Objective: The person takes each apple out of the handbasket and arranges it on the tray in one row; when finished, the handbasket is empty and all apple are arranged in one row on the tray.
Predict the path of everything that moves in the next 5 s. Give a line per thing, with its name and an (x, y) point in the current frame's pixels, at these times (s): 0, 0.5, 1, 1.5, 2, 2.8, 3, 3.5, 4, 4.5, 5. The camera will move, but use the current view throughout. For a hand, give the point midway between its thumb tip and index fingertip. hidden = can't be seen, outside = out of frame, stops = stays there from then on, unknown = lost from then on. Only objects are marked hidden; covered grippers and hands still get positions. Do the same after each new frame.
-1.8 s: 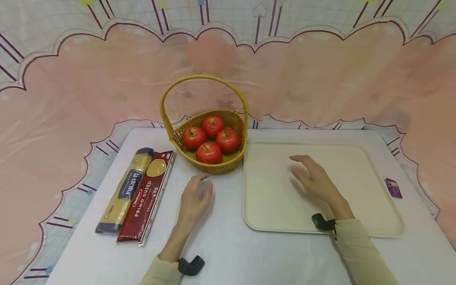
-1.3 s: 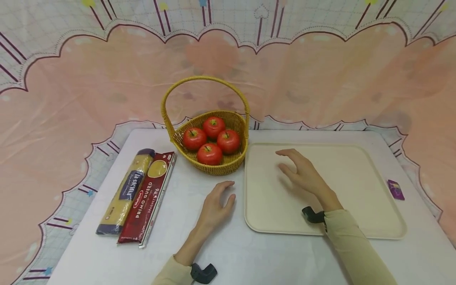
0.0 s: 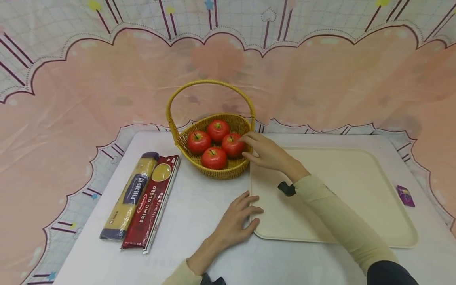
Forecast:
red apple: (233, 145) (233, 145) (230, 145) (230, 145) (231, 145) (231, 144) (231, 145) (235, 148) (240, 148) (249, 149) (257, 153)
left hand: (255, 217) (254, 217) (257, 225) (261, 233) (262, 232) (262, 232) (262, 232) (259, 215) (250, 197) (250, 190) (252, 195)
right hand: (236, 149) (226, 149) (221, 149) (220, 148) (221, 148) (221, 146) (221, 146) (227, 147) (230, 148) (241, 147) (247, 152)

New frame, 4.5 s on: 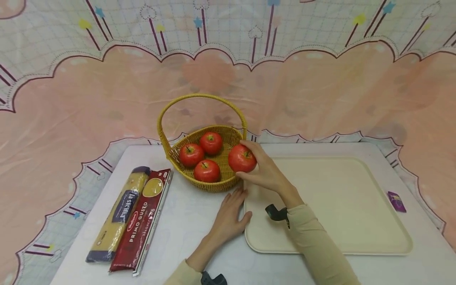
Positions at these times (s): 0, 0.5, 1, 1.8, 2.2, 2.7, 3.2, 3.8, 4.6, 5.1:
red apple: (242, 159) (250, 163) (255, 162) (262, 163) stops
right hand: (233, 158) (240, 162) (246, 161) (252, 162) (254, 163) (255, 163) (256, 163) (256, 162) (256, 156) (246, 158)

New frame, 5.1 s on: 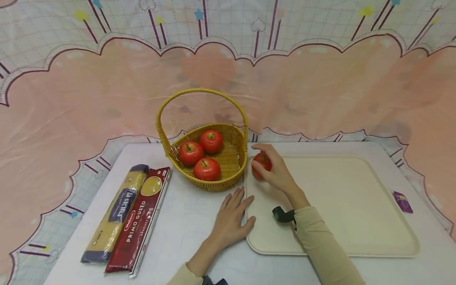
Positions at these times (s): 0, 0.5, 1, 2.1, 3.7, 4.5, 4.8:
red apple: (207, 169) (207, 169) (207, 169) (207, 169) (209, 164) (214, 161) (217, 159)
right hand: (247, 156) (233, 156) (220, 161) (204, 167) (203, 162) (208, 158) (211, 156)

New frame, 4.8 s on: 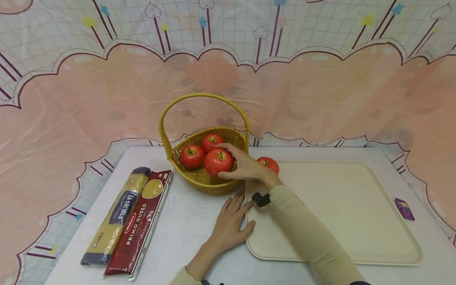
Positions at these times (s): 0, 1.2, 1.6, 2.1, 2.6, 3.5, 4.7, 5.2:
red apple: (219, 162) (234, 161) (242, 162) (250, 165) (257, 166) (273, 160) (287, 159) (290, 160)
right hand: (212, 160) (227, 161) (235, 162) (242, 165) (251, 166) (266, 160) (279, 157) (283, 157)

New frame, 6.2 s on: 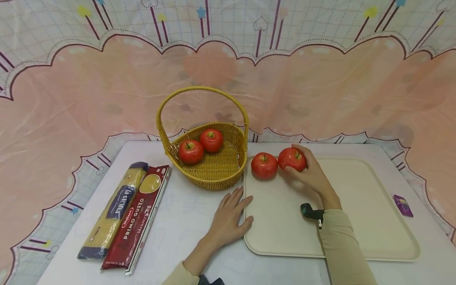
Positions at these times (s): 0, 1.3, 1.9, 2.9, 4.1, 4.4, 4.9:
right hand: (284, 157) (284, 160) (283, 159) (284, 153) (259, 154) (251, 153) (236, 149)

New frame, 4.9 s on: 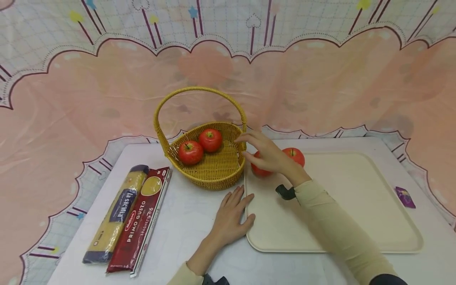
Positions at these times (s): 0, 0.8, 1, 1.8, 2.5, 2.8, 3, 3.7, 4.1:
right hand: (234, 148) (223, 147) (218, 148) (209, 142) (204, 135) (204, 130) (206, 127) (208, 133) (207, 126)

